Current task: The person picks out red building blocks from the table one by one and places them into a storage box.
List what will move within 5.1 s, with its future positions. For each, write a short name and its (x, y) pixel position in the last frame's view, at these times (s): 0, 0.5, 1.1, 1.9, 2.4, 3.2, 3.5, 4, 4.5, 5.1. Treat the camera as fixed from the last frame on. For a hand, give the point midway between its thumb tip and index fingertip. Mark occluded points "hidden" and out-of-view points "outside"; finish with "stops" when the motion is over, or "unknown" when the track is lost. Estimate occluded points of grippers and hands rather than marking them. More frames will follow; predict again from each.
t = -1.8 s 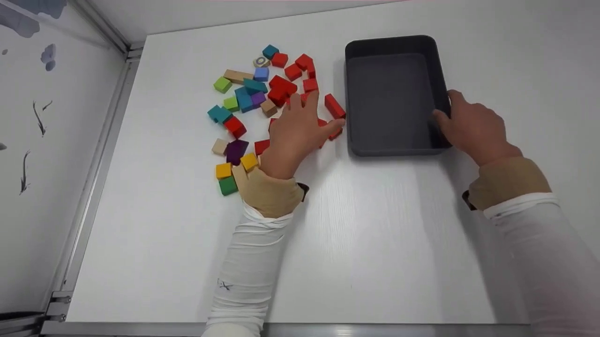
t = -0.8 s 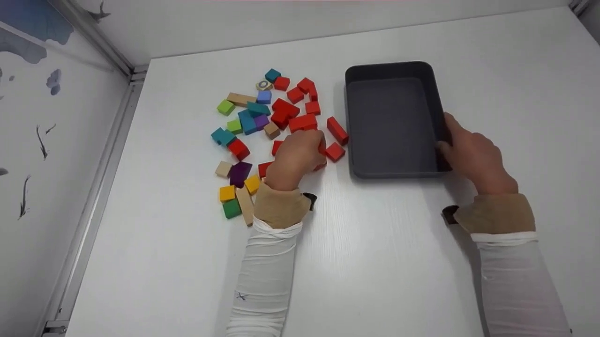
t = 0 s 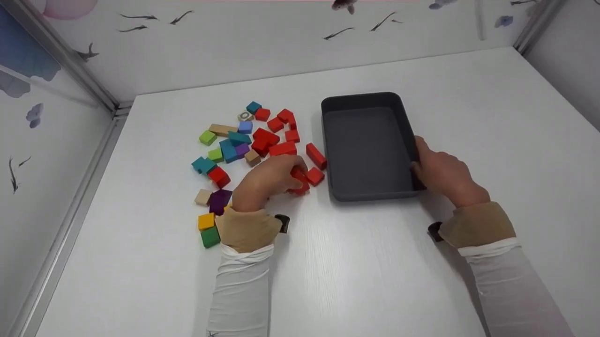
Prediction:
thick red rectangular block: (299, 182) (299, 182) (298, 177) (314, 154) (349, 164) (354, 179) (353, 179) (355, 183) (354, 184) (349, 183)
left hand: (311, 181) (308, 183) (308, 180) (320, 157) (352, 166) (359, 181) (359, 175) (358, 183) (361, 189) (346, 183)

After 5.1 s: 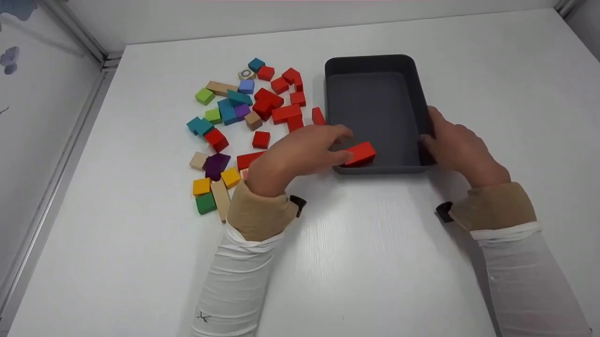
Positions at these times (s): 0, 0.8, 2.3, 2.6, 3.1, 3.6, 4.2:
short red block: (216, 139) hidden (223, 147) (230, 139) (239, 139) (271, 120) (337, 132)
left hand: (355, 152) (275, 117) (231, 133) (243, 146) (251, 142) (283, 124) (347, 136)

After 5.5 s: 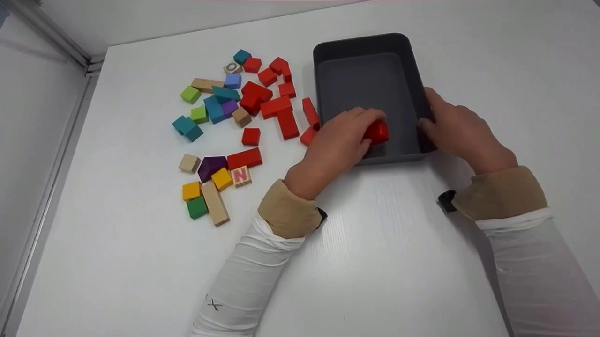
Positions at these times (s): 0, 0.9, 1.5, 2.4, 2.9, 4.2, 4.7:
short red block: (377, 132) (374, 144) (373, 145) (374, 148) (377, 151) (373, 146) (373, 146)
left hand: (382, 134) (382, 143) (378, 146) (376, 148) (383, 153) (362, 122) (292, 105)

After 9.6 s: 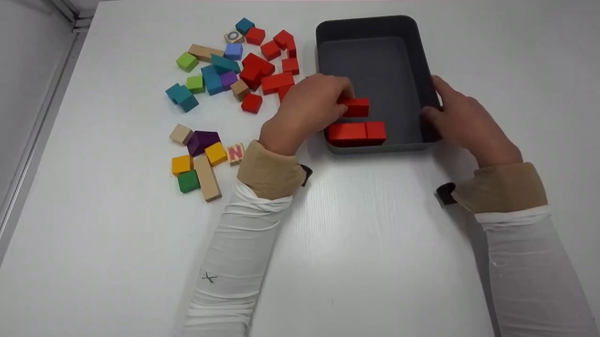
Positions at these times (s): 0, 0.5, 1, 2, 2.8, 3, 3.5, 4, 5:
flat red rectangular block: (352, 108) (352, 116) (354, 117) (356, 120) (356, 121) (356, 122) (358, 122) (361, 125) (365, 125)
left hand: (353, 108) (350, 118) (355, 116) (358, 121) (358, 121) (359, 122) (361, 123) (364, 125) (367, 128)

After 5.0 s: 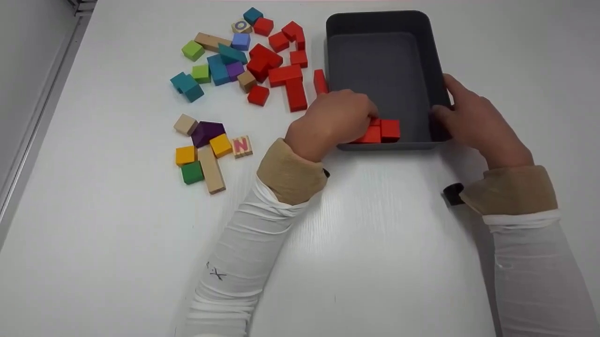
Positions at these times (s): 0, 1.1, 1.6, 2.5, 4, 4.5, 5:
flat red rectangular block: (295, 95) (295, 95) (295, 95) (295, 95) (305, 90) (342, 73) (399, 79)
left hand: (376, 124) (332, 84) (296, 79) (289, 91) (310, 95) (347, 79) (402, 83)

